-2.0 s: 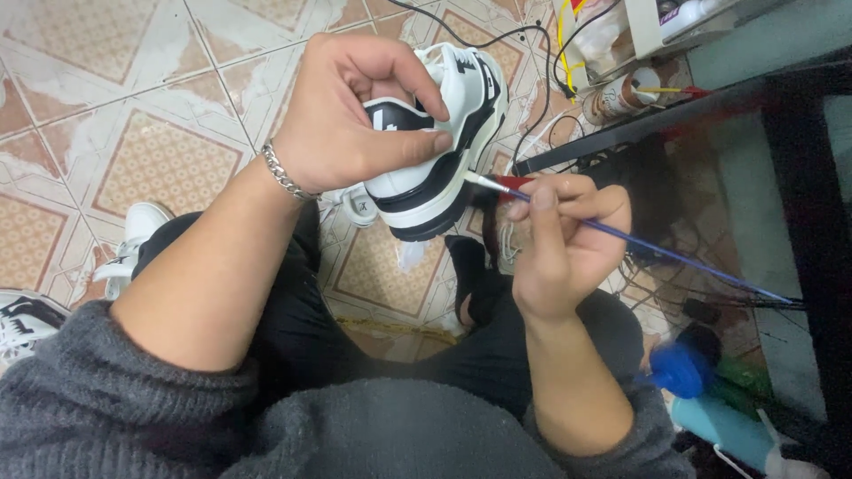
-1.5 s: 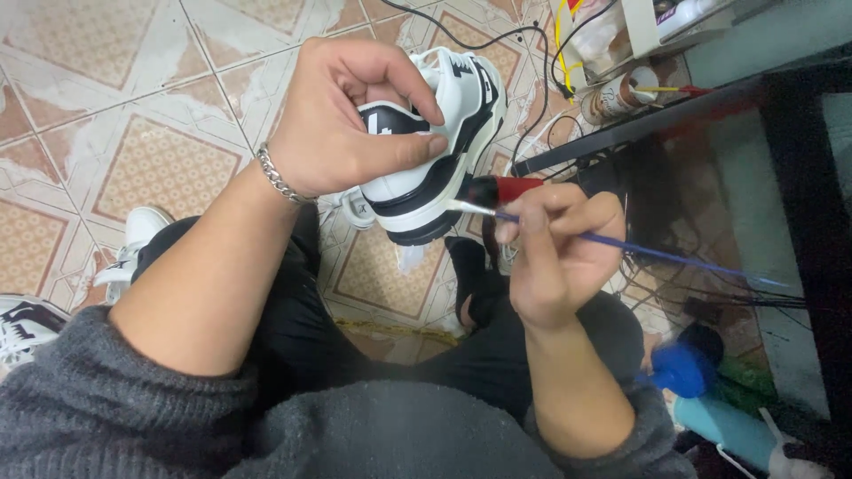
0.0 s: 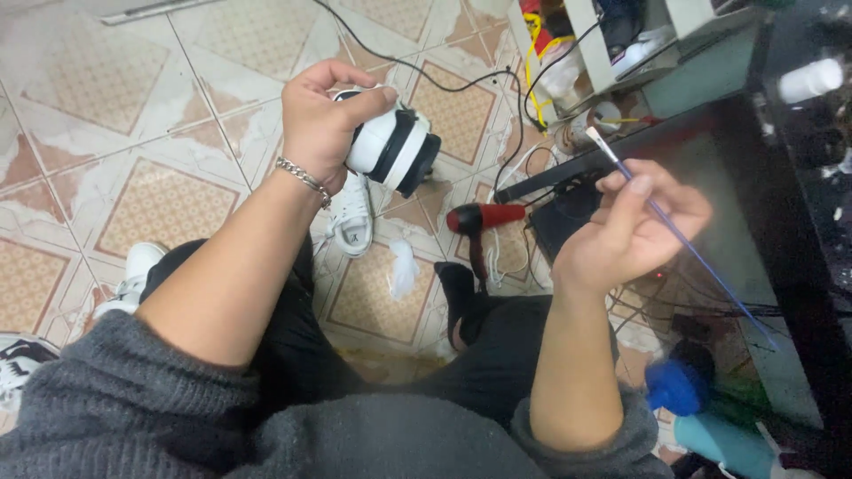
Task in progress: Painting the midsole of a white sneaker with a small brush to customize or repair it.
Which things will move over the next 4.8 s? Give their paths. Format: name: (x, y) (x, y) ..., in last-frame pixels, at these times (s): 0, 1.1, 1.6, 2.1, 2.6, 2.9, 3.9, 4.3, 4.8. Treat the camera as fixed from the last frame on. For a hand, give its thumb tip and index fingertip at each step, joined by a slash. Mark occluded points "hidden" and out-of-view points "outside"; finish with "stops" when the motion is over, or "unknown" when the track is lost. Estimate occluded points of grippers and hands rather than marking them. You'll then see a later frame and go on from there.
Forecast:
black and white sneaker: (390, 144) (361, 136) (407, 163) (418, 140) (443, 100) (448, 110) (436, 125) stops
thin blue paintbrush: (679, 236) outside outside outside (829, 206) (605, 209) (560, 232) (558, 229) (550, 246)
left hand: (395, 97)/(369, 89) (341, 120)/(343, 121) (391, 136)/(401, 138) (417, 147)/(413, 157) (422, 112)/(426, 122) (432, 148)/(422, 137) (413, 151)/(381, 136) stops
right hand: (643, 178)/(665, 185) outside outside outside (754, 141)/(800, 173) (529, 183)/(552, 190) (471, 202)/(498, 214) (470, 198)/(494, 210) (457, 210)/(484, 222)

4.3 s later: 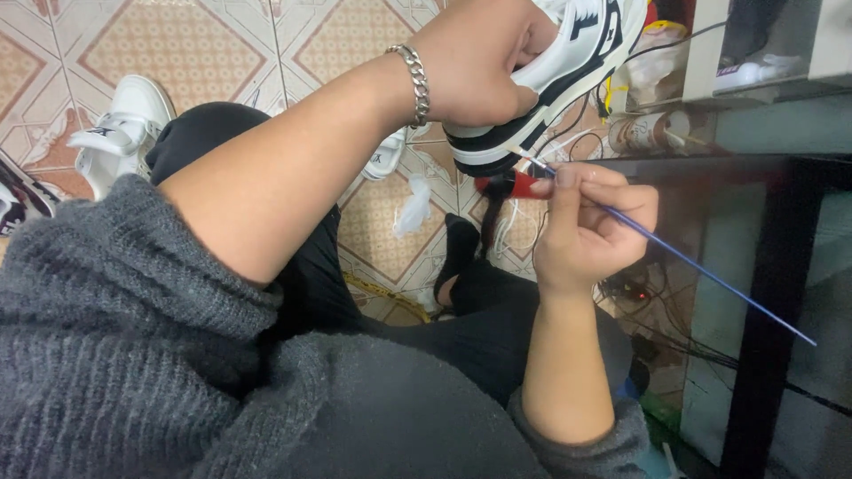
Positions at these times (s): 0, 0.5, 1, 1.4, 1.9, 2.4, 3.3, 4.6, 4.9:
black and white sneaker: (559, 73) (556, 72) (554, 74) (552, 76) (553, 78) (552, 81) (551, 84) (552, 93) (551, 93)
thin blue paintbrush: (660, 243) (647, 259) (639, 267) (635, 274) (631, 274) (647, 264) (651, 262) (654, 262) (658, 261)
left hand: (511, 92)/(498, 62) (510, 93)/(498, 64) (508, 94)/(499, 70) (512, 95)/(500, 71) (512, 99)/(504, 75) (510, 103)/(503, 77) (510, 107)/(505, 82) stops
right hand: (570, 170)/(593, 195) (552, 179)/(579, 205) (545, 180)/(573, 208) (537, 182)/(561, 209) (537, 184)/(560, 210) (550, 181)/(575, 207) (549, 178)/(576, 203) (554, 182)/(581, 208) (558, 179)/(583, 206)

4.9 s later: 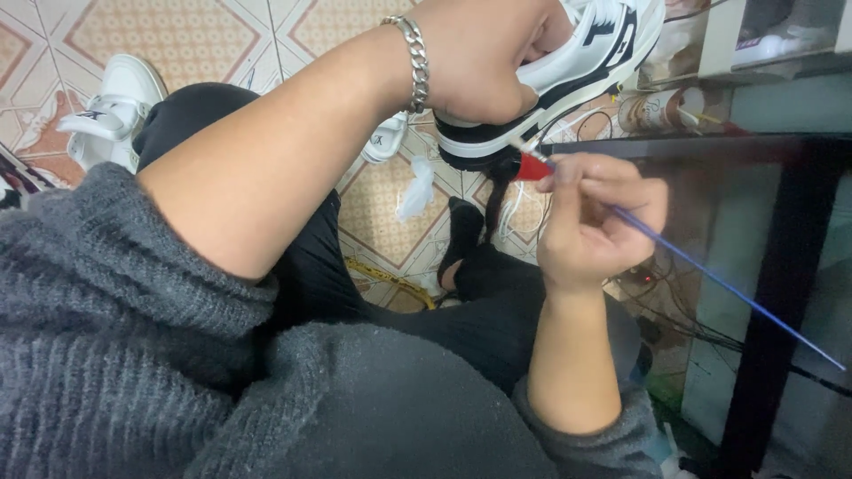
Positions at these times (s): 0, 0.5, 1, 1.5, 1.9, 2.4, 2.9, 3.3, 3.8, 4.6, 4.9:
black and white sneaker: (562, 69) (560, 73) (559, 76) (556, 77) (554, 81) (552, 83) stops
thin blue paintbrush: (674, 250) (671, 249) (680, 246) (679, 248) (689, 242) (694, 238) (685, 236) (684, 235) (695, 237) (684, 241) (687, 241)
left hand: (516, 90)/(509, 61) (515, 94)/(507, 61) (512, 94)/(502, 61) (513, 97)/(500, 63) (502, 94)/(500, 62) (495, 94)/(497, 65) stops
right hand: (568, 163)/(594, 192) (566, 161)/(594, 190) (577, 158)/(603, 186) (569, 159)/(595, 185) (576, 153)/(602, 178) (577, 152)/(600, 176) (570, 154)/(596, 178) (565, 157)/(593, 180) (575, 149)/(600, 173) (568, 157)/(594, 181) (570, 156)/(595, 180)

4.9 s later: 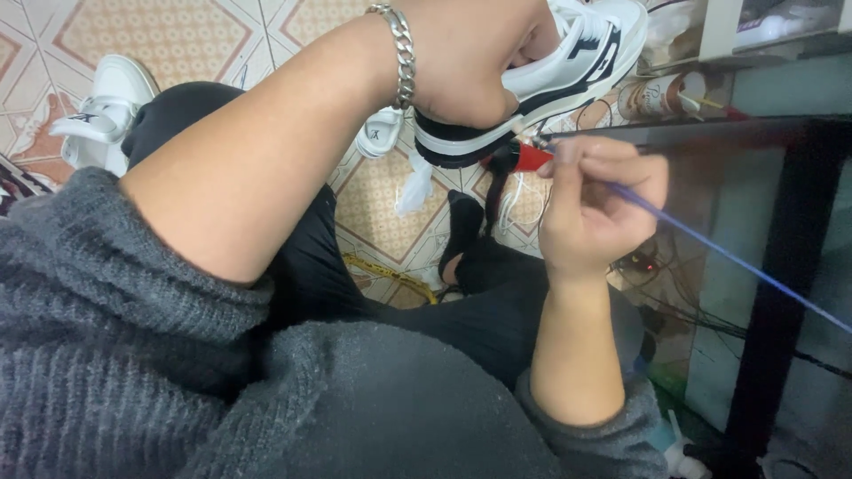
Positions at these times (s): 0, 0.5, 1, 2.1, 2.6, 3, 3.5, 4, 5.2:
black and white sneaker: (543, 76) (543, 73) (584, 38) (608, 58) (616, 56) (613, 53) (576, 44) (552, 26) (538, 28)
thin blue paintbrush: (687, 230) (682, 238) (763, 247) (757, 252) (764, 252) (757, 254) outside outside outside
left hand: (488, 90)/(489, 60) (491, 85)/(492, 56) (547, 60)/(589, 15) (568, 100)/(590, 72) (566, 100)/(567, 93) (567, 99)/(595, 74) (547, 62)/(549, 46) (526, 12)/(515, 0) (512, 15)/(499, 2)
right hand: (567, 146)/(593, 171) (558, 152)/(584, 175) (711, 163)/(717, 188) (664, 152)/(684, 180) (680, 148)/(691, 182) (666, 152)/(685, 185) outside outside outside

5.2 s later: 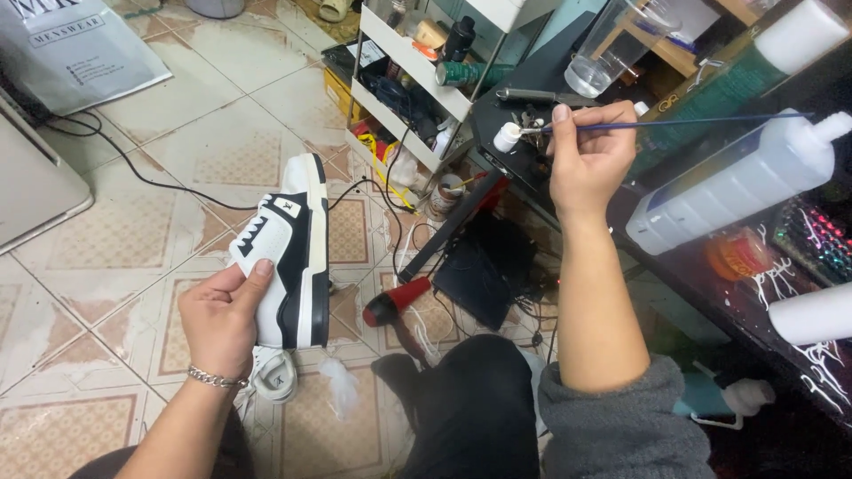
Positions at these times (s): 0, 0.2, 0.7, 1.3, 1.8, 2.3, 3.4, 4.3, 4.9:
black and white sneaker: (286, 253) (286, 253) (293, 251) (296, 243) (300, 245) stops
thin blue paintbrush: (666, 124) (665, 124) (637, 137) (438, 267) (443, 274) (439, 283) stops
left hand: (262, 262)/(256, 259) (259, 263)/(254, 260) (275, 263)/(274, 269) (285, 257)/(258, 298) (288, 259)/(285, 285) (293, 261)/(259, 302) (299, 267)/(279, 299) (302, 271)/(262, 307) (299, 269)/(253, 307)
right hand: (564, 104)/(579, 119) (563, 104)/(579, 121) (590, 108)/(613, 129) (369, 269)/(393, 272) (367, 270)/(391, 275) (354, 290)/(379, 292) (363, 279)/(388, 285) stops

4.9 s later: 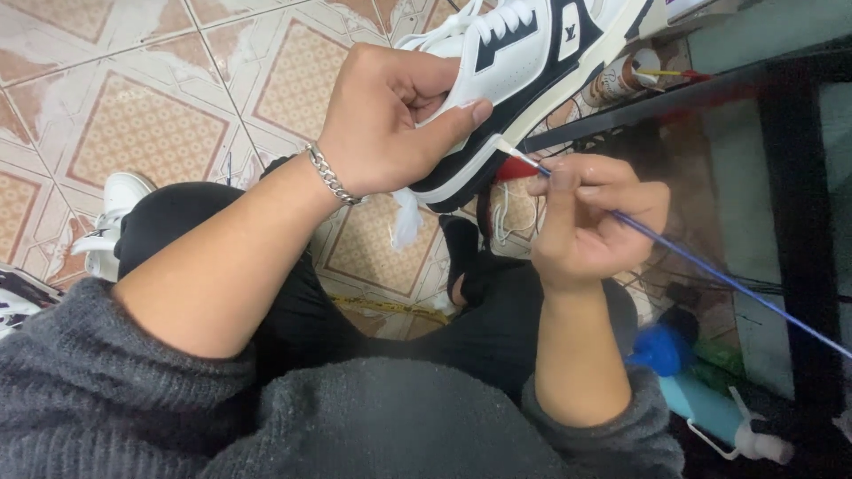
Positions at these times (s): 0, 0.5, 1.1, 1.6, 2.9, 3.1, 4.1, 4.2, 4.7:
black and white sneaker: (514, 77) (519, 60) (529, 67) (521, 74) (506, 78) stops
thin blue paintbrush: (674, 247) (698, 224) (676, 252) (654, 256) (664, 253) (669, 252) (669, 252) (673, 252) (665, 259)
left hand: (485, 104)/(411, 126) (492, 115)/(460, 132) (487, 130)/(452, 153) (487, 124)/(429, 150) (480, 111)/(401, 135) (478, 110)/(406, 134) (476, 119)/(398, 130) stops
right hand: (569, 165)/(596, 197) (626, 172)/(653, 192) (589, 177)/(619, 202) (572, 181)/(600, 205) (568, 168)/(596, 196) (576, 170)/(602, 199) (575, 168)/(600, 193) (576, 165)/(600, 190) (572, 169)/(599, 197)

